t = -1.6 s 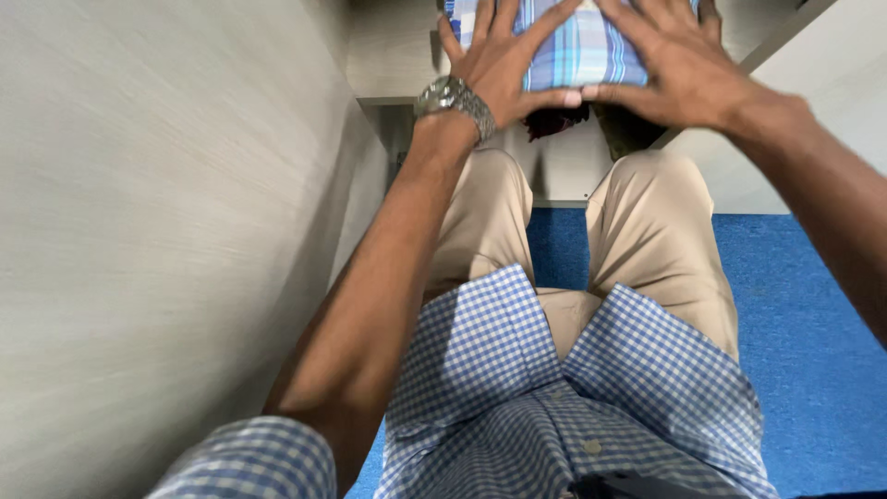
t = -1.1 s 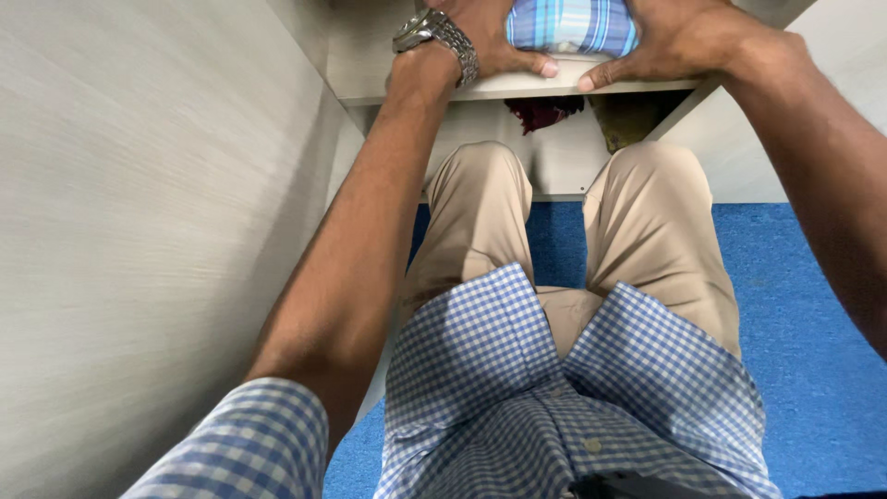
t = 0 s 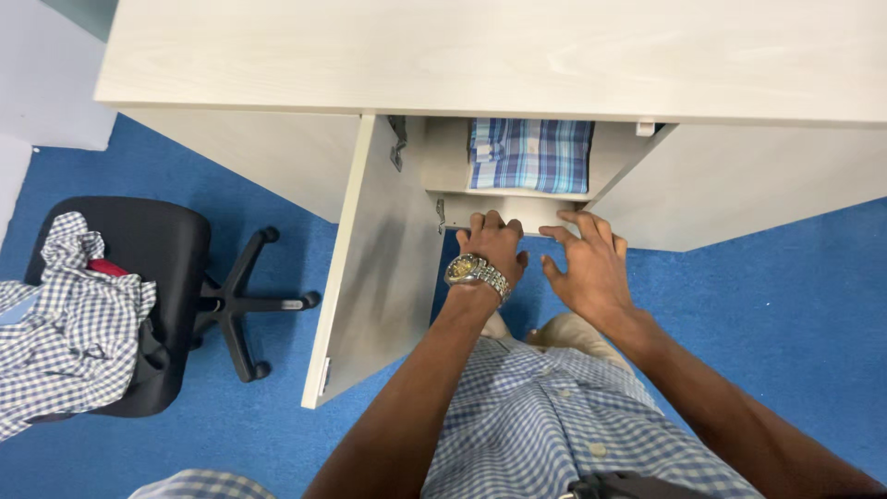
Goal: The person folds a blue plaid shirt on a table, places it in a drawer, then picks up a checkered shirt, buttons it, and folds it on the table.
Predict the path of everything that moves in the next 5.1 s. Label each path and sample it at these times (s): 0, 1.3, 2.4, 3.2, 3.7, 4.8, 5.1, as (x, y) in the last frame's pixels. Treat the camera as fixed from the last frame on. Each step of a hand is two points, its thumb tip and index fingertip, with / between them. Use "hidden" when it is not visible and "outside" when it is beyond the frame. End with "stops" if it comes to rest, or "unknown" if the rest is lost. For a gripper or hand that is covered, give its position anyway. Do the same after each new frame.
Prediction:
light wood cabinet door: (377, 261) (357, 310) (411, 319) (455, 302) (455, 289) (461, 305) (462, 303)
left hand: (524, 259)/(515, 235) (351, 418)/(320, 383) (437, 447)/(442, 434) (563, 409)/(554, 390) (570, 380)/(580, 340) (580, 402)/(593, 336) (586, 406)/(593, 331)
right hand: (545, 263)/(544, 231) (454, 449)/(451, 421) outside outside/(590, 468) (579, 480)/(597, 421) (602, 432)/(611, 404) (608, 434)/(611, 400)

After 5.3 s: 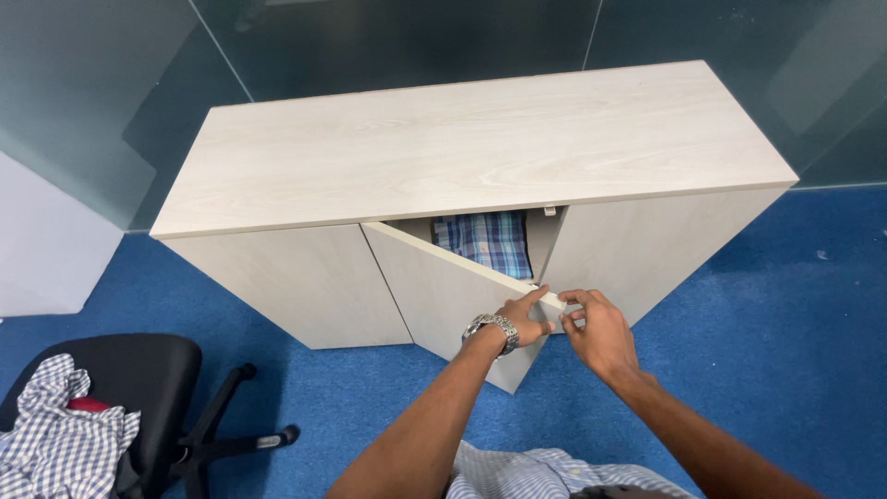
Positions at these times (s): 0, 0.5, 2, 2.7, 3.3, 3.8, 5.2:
light wood cabinet door: (456, 301) (457, 304) (456, 291) (466, 277) (458, 247) (443, 239) (458, 290)
left hand: (554, 330)/(546, 285) (559, 331)/(545, 284) (563, 319)/(542, 276) (565, 292)/(537, 257) (557, 253)/(529, 234) (537, 237)/(516, 228) (437, 201)/(426, 205)
right hand: (563, 318)/(561, 300) (564, 313)/(562, 298) (562, 319)/(565, 274) (562, 297)/(571, 245) (545, 257)/(566, 210) (527, 240)/(550, 214) (490, 188)/(481, 185)

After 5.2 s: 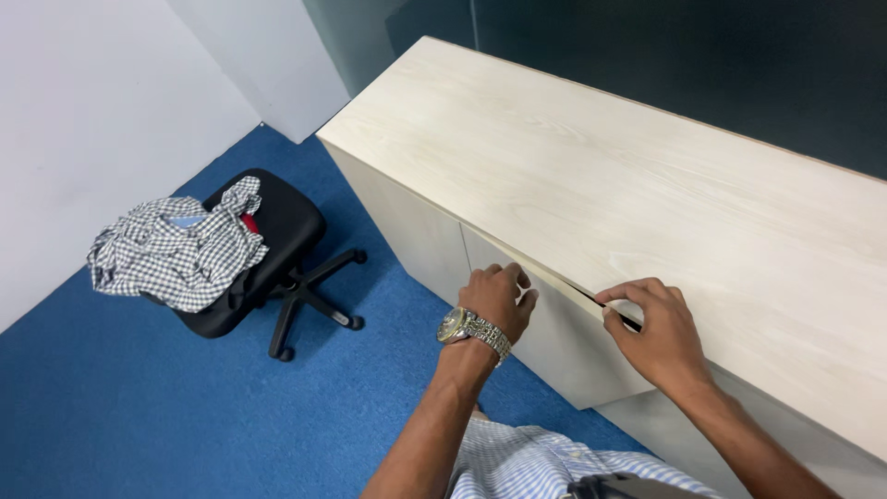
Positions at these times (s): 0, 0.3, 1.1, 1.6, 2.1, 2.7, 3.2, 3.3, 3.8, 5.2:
navy and white checkered shirt: (180, 249) (180, 249) (180, 249) (180, 249) (180, 249) (180, 249) (192, 239) (193, 244) (181, 245) (193, 151)
left hand: (534, 295)/(521, 288) (456, 283)/(442, 268) (260, 240)/(251, 239) (185, 210)/(178, 215) (131, 194)/(130, 204) (151, 186)/(151, 192) (160, 194)/(150, 185) (163, 197)/(154, 189) (155, 200)/(152, 196) (69, 44)/(83, 60)
right hand: (607, 316)/(600, 304) (523, 291)/(515, 279) (297, 218)/(291, 213) (207, 190)/(199, 188) (154, 177)/(148, 176) (143, 169)/(140, 167) (149, 166)/(145, 163) (151, 165)/(149, 163) (152, 162)/(153, 162) (183, 58)/(208, 74)

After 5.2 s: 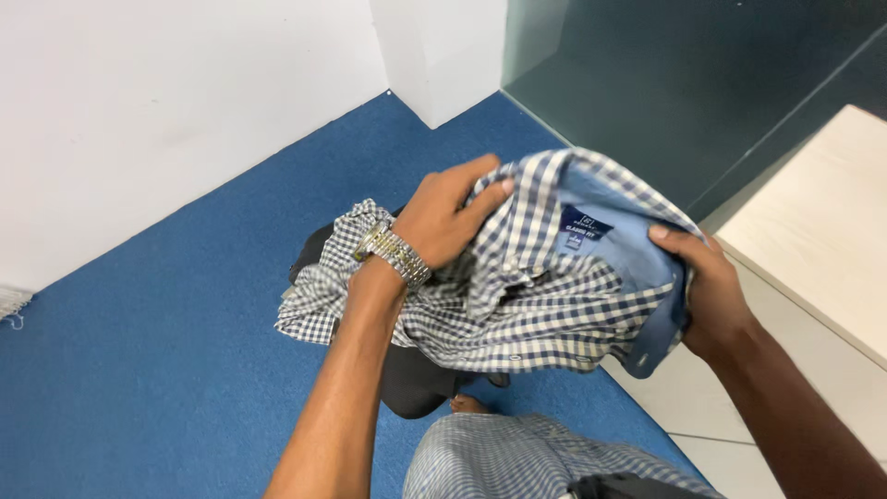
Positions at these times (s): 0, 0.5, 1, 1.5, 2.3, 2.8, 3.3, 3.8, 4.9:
navy and white checkered shirt: (513, 284) (793, 376) outside outside outside outside outside outside outside
left hand: (509, 190)/(498, 203) outside outside outside outside outside outside outside outside
right hand: (661, 235)/(633, 230) (774, 454)/(776, 415) outside outside outside outside outside outside outside

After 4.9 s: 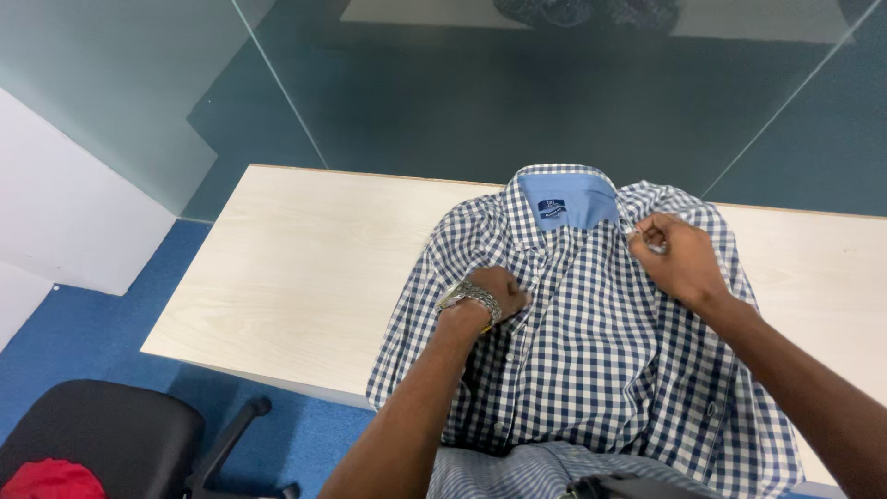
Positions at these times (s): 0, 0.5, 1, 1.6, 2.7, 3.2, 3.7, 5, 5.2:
navy and white checkered shirt: (582, 335) (569, 336) (564, 326) (561, 328) (563, 326) (562, 328) (567, 343) stops
left hand: (524, 297)/(516, 298) (536, 241)/(533, 239) (545, 252)/(528, 236) (539, 256)/(520, 232) (540, 252)/(527, 243) (534, 250)/(529, 250) (556, 252)/(555, 252) (566, 271)/(568, 266) (566, 273)/(568, 267)
right hand: (629, 248)/(636, 242) (594, 278)/(607, 276) (574, 258)/(601, 269) (597, 252)/(606, 256) (601, 252)/(607, 261) (585, 270)/(587, 271) (577, 268)/(584, 266) (582, 282)/(578, 281) (580, 283)/(582, 283)

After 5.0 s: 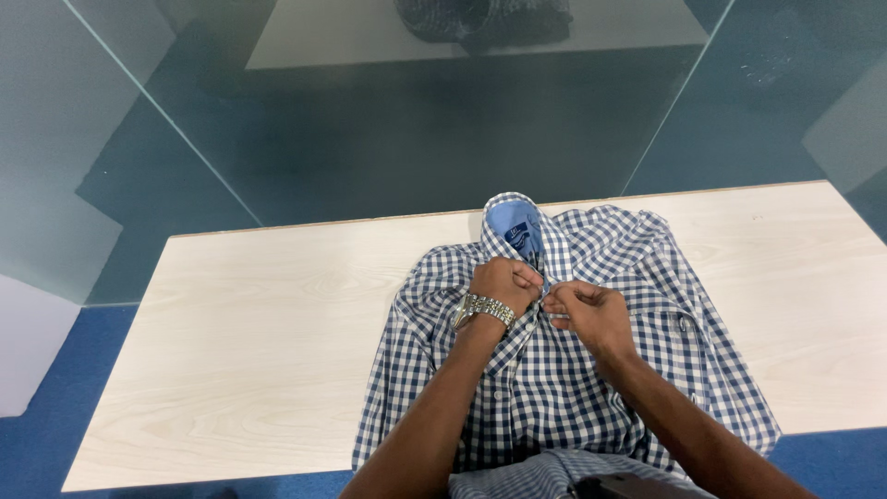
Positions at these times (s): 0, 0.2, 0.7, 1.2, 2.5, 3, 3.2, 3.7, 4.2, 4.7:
left hand: (539, 289)/(540, 283) (539, 291)/(539, 285) (546, 282)/(537, 279) (545, 285)/(534, 279) (520, 280)/(518, 273) (522, 284)/(518, 283) (525, 303)/(520, 298) (521, 308)/(523, 303) (519, 310)/(525, 304) (527, 308)/(529, 301)
right hand: (557, 297)/(552, 296) (555, 298)/(556, 298) (551, 297)/(554, 293) (551, 294)/(554, 287) (550, 291)/(557, 273) (552, 288)/(559, 278) (545, 304)/(551, 294) (552, 307)/(557, 300) (534, 312)/(536, 301) (539, 313)/(542, 307)

